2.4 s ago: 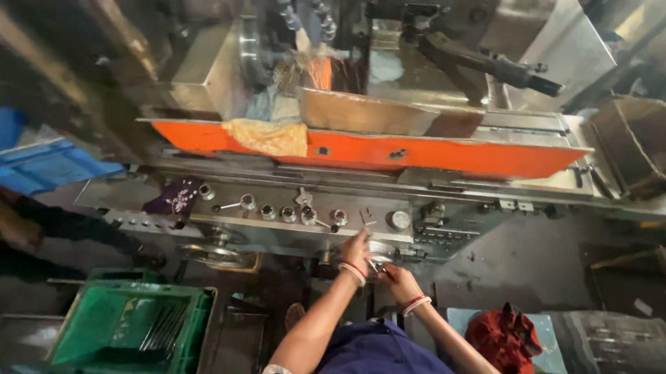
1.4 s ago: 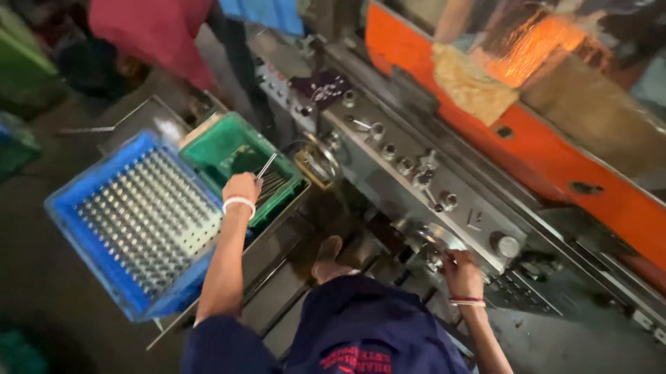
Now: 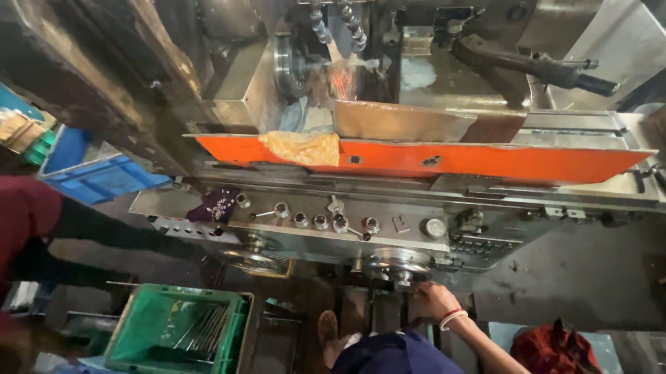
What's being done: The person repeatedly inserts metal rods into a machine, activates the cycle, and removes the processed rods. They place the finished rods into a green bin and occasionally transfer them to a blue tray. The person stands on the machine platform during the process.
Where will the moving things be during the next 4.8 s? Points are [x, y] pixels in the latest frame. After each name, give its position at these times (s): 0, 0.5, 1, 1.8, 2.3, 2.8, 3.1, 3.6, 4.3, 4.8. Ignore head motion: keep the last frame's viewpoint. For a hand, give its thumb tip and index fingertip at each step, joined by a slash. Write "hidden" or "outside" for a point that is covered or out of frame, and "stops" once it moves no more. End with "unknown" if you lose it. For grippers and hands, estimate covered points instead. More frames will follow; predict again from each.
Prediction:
steel rod: hidden hidden hidden [417, 281] [398, 250] [396, 256] [382, 302] [366, 309] [264, 308] [195, 285]
small metal wrench: hidden hidden hidden hidden hidden [431, 258] [419, 260] [392, 278] hidden hidden
right hand: [413, 293]/[416, 287] [419, 289]/[423, 288] [414, 279]/[420, 277] [435, 291]/[447, 292] [421, 282]/[431, 282] [436, 274]/[434, 265] [430, 279]/[422, 266] [399, 286]/[408, 288] [341, 300]/[356, 315] [391, 284]/[392, 283]

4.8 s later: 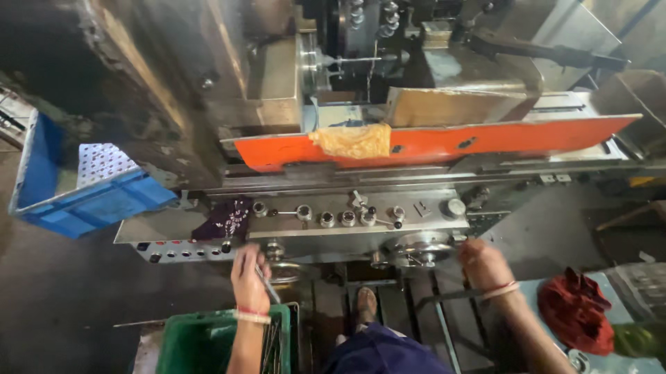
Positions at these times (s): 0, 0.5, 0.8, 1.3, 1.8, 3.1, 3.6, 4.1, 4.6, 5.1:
steel rod: [356, 59] [356, 59] [356, 59] [377, 63] [380, 61] [365, 78] [365, 73] [366, 82] [304, 79] [240, 277]
steel rod: [267, 285] [305, 15] [372, 68] [387, 41] [391, 27] [365, 21] [366, 14] [369, 20] stops
long tailstock lever with black grip: [546, 52] [546, 52] [559, 55] [557, 68] [566, 69] hidden [553, 64] hidden hidden hidden
left hand: [253, 250]/[257, 248] [327, 44]/[331, 44] [363, 59]/[365, 66] [356, 56]/[366, 68] [357, 57]/[363, 67] [356, 70]/[356, 71] [356, 65]/[354, 66] [357, 70]/[355, 67] [320, 76]/[314, 82] [212, 249]/[217, 250]
right hand: [462, 256]/[462, 255] [597, 82]/[600, 88] [604, 70]/[607, 81] [610, 68]/[610, 87] [630, 74]/[632, 92] unknown

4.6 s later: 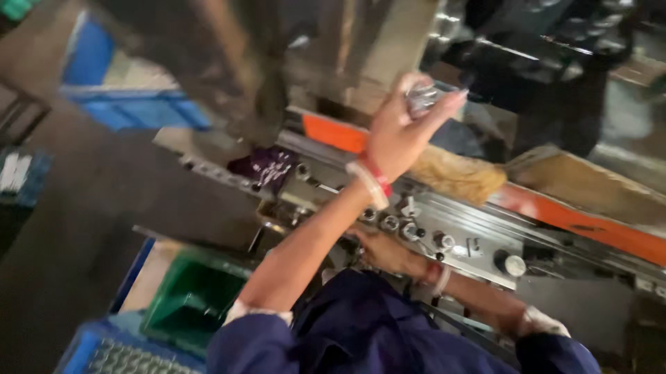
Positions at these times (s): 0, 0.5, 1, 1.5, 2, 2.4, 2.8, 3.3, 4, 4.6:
steel rod: [425, 101] [248, 271] [242, 266] [241, 279] [250, 319] [200, 336] hidden hidden hidden hidden
steel rod: hidden hidden hidden hidden hidden [266, 316] [297, 305] [291, 309] [280, 315] [250, 326]
small metal wrench: hidden hidden [263, 257] [266, 268] [275, 269] hidden hidden hidden hidden hidden
control lever with ball knob: [328, 188] [323, 192] [278, 291] stops
left hand: [448, 104]/[433, 102] [230, 227]/[235, 230] [248, 245]/[255, 259] [247, 260]/[250, 270] [246, 269]/[251, 280] [201, 309]/[214, 322] outside outside outside [206, 315]/[217, 327]
right hand: [360, 248]/[348, 223] [319, 214]/[318, 189] [268, 258]/[273, 272] [273, 262]/[277, 279] [274, 285]/[281, 283] [288, 312]/[280, 308] [304, 307]/[299, 305] [291, 318]/[290, 311] [276, 325]/[273, 317] [272, 334]/[280, 331]

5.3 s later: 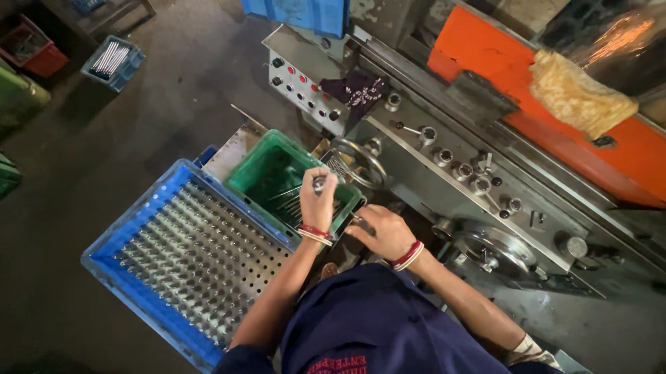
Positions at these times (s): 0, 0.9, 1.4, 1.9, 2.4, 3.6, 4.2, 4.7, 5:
steel rod: hidden hidden hidden hidden hidden outside [663, 40] [655, 36] [650, 38]
steel rod: [318, 187] [322, 237] [327, 203] [344, 196] [305, 217] outside outside outside outside
small metal wrench: [353, 215] [355, 208] [348, 220] [363, 207] hidden hidden hidden hidden hidden
left hand: [331, 176]/[330, 174] [350, 190]/[345, 206] [351, 194]/[341, 210] [361, 186]/[354, 197] [290, 182]/[294, 188] outside [659, 8]/[657, 25] [643, 16]/[642, 33] [637, 19]/[643, 31]
right hand: [353, 227]/[360, 217] [365, 218]/[362, 208] [350, 233]/[365, 233] [359, 224]/[381, 231] [448, 266]/[452, 274] outside outside outside outside

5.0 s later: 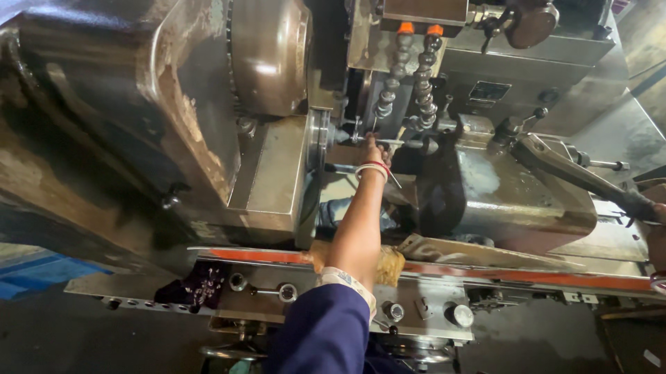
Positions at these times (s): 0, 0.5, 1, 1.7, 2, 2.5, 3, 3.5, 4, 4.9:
steel rod: [385, 140] [387, 142] [370, 147] [372, 157] [369, 151] [368, 153] [367, 150] [325, 179] outside outside
steel rod: [392, 177] [393, 178] [398, 171] [384, 152] [378, 144] [379, 144] [372, 137] [372, 137] [372, 137] hidden
long tailstock lever with black grip: [585, 179] [587, 179] [576, 176] [575, 170] [574, 169] [576, 181] [579, 175] hidden hidden hidden
control lever with ball knob: [268, 291] [268, 291] [268, 291] [268, 291] [268, 291] [268, 291] [268, 291] [266, 295] [262, 299] outside
left hand: [368, 133]/[378, 138] [364, 133]/[378, 141] [366, 137]/[375, 137] [365, 142]/[370, 147] [360, 141]/[361, 140] [359, 141]/[361, 140] [359, 138]/[361, 134] [346, 180]/[348, 175] outside outside
right hand: [635, 207]/[644, 202] [628, 205]/[637, 197] [619, 207]/[630, 197] [617, 207]/[630, 193] [619, 208]/[632, 193] [628, 213]/[643, 194] [633, 230]/[653, 207] [329, 346]/[312, 317] [260, 310]/[253, 285] outside

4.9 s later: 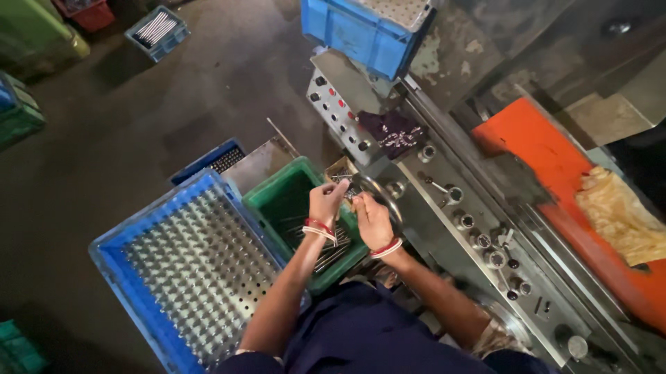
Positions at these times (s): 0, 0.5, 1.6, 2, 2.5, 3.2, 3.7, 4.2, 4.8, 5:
steel rod: [332, 222] [327, 250] hidden hidden hidden hidden hidden hidden hidden hidden
steel rod: hidden hidden [349, 245] [312, 266] [344, 248] [335, 237] [332, 236] [346, 248] [307, 241] [314, 245]
small metal wrench: [350, 197] hidden hidden hidden hidden [363, 267] [358, 261] [360, 270] hidden hidden
left hand: [345, 180]/[344, 195] [328, 205]/[331, 218] [278, 275]/[272, 284] [297, 257]/[292, 263] [326, 219]/[331, 222] [358, 231]/[345, 236] [356, 233]/[350, 249] [369, 241]/[360, 258] [299, 204]/[303, 207] [310, 209]/[310, 217]
right hand: [358, 199]/[356, 204] [352, 226]/[357, 229] [348, 249]/[349, 244] [330, 276]/[328, 266] [360, 264]/[369, 265] [364, 271]/[365, 272] [366, 272]/[366, 263] [354, 289]/[381, 303] [453, 321]/[456, 346] [450, 340]/[446, 363]

